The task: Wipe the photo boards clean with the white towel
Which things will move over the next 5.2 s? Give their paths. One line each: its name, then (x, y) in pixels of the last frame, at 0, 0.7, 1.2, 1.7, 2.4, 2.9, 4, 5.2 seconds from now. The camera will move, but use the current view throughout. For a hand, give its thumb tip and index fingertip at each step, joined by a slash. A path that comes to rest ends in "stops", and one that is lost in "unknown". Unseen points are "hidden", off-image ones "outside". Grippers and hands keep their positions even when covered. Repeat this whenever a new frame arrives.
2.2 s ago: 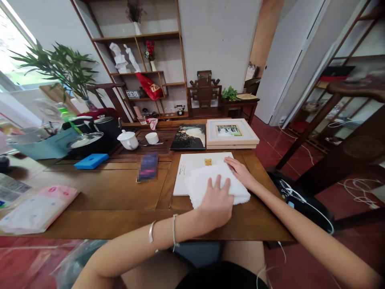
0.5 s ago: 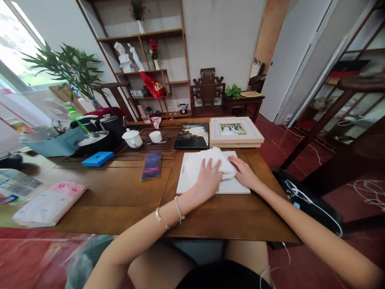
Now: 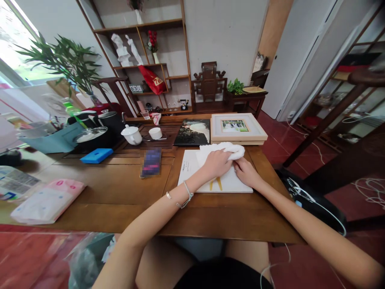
white towel: (220, 154) (193, 156) (193, 167) (190, 168) (189, 153) (193, 176) (200, 156) (198, 170)
left hand: (230, 159)/(232, 157) (200, 166)/(206, 161) (205, 182)/(206, 174) (191, 184)/(199, 183) (196, 162)/(199, 156) (194, 194)/(203, 188) (209, 170)/(212, 163) (207, 185)/(209, 180)

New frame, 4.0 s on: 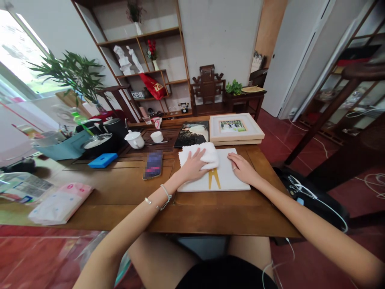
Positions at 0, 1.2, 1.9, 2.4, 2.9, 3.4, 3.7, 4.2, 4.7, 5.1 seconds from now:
white towel: (199, 157) (197, 170) (191, 161) (194, 159) (211, 155) (214, 174) (213, 170) (212, 160) (218, 151) (201, 169)
left hand: (208, 169)/(212, 163) (206, 184)/(208, 179) (199, 173)/(199, 171) (203, 167)/(204, 168) (221, 167)/(221, 163) (227, 189)/(225, 184) (225, 184)/(224, 179) (211, 174)/(219, 173) (215, 159)/(222, 160) (210, 183)/(212, 183)

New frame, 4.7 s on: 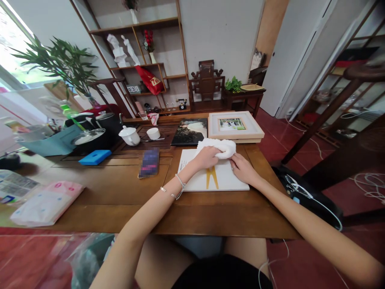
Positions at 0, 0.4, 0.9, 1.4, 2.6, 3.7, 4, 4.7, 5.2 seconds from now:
white towel: (217, 149) (200, 168) (195, 153) (196, 174) (192, 155) (189, 155) (188, 166) (190, 160) (190, 178)
left hand: (214, 158)/(221, 159) (208, 183)/(210, 183) (199, 167)/(205, 159) (194, 192)/(204, 187) (194, 166)/(201, 159) (193, 168)/(198, 162) (191, 183)/(196, 177) (191, 173)/(199, 166) (187, 196)/(195, 192)

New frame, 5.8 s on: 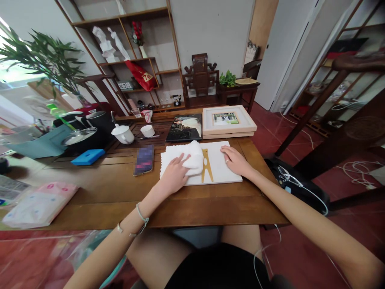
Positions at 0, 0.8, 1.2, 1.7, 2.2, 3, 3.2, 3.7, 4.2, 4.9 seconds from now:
white towel: (182, 159) (186, 154) (192, 175) (195, 153) (207, 163) (205, 155) (210, 149) (201, 150) (204, 171) (188, 173)
left hand: (185, 174)/(190, 168) (188, 167)/(196, 159) (194, 193)/(198, 188) (202, 165)/(208, 160) (216, 178)/(216, 174) (205, 165)/(216, 162) (211, 152)/(218, 153) (203, 158)/(209, 157) (205, 188)/(213, 185) (185, 192)/(198, 186)

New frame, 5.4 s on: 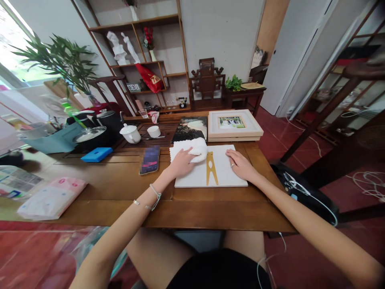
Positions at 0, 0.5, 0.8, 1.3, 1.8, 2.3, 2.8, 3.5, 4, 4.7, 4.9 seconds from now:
white towel: (189, 152) (201, 163) (207, 154) (212, 158) (213, 176) (188, 153) (199, 170) (189, 178) (190, 149) (196, 159) (187, 159)
left hand: (192, 162)/(199, 156) (206, 180)/(215, 171) (214, 168)/(219, 162) (219, 172)/(223, 166) (215, 195)/(222, 193) (195, 163)/(200, 156) (199, 187)/(207, 183) (186, 197)/(190, 198) (192, 158)/(198, 156) (200, 173)/(206, 165) (193, 173)/(198, 166)

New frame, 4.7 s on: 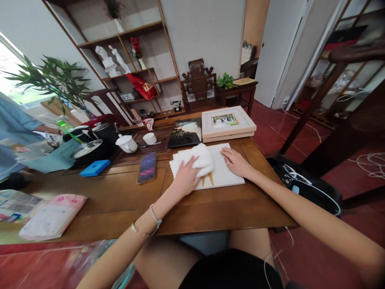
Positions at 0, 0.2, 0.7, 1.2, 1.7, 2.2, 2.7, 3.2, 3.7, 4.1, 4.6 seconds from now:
white towel: (191, 161) (183, 162) (193, 160) (207, 159) (207, 156) (223, 181) (209, 150) (205, 153) (215, 176) (189, 157) (184, 164)
left hand: (197, 175)/(202, 166) (190, 176)/(195, 168) (201, 173)/(204, 167) (216, 173)/(218, 168) (217, 168)/(218, 163) (236, 194)/(235, 187) (219, 157)/(222, 151) (214, 157)/(216, 156) (228, 193)/(228, 188) (197, 168)/(202, 162) (189, 175)/(194, 167)

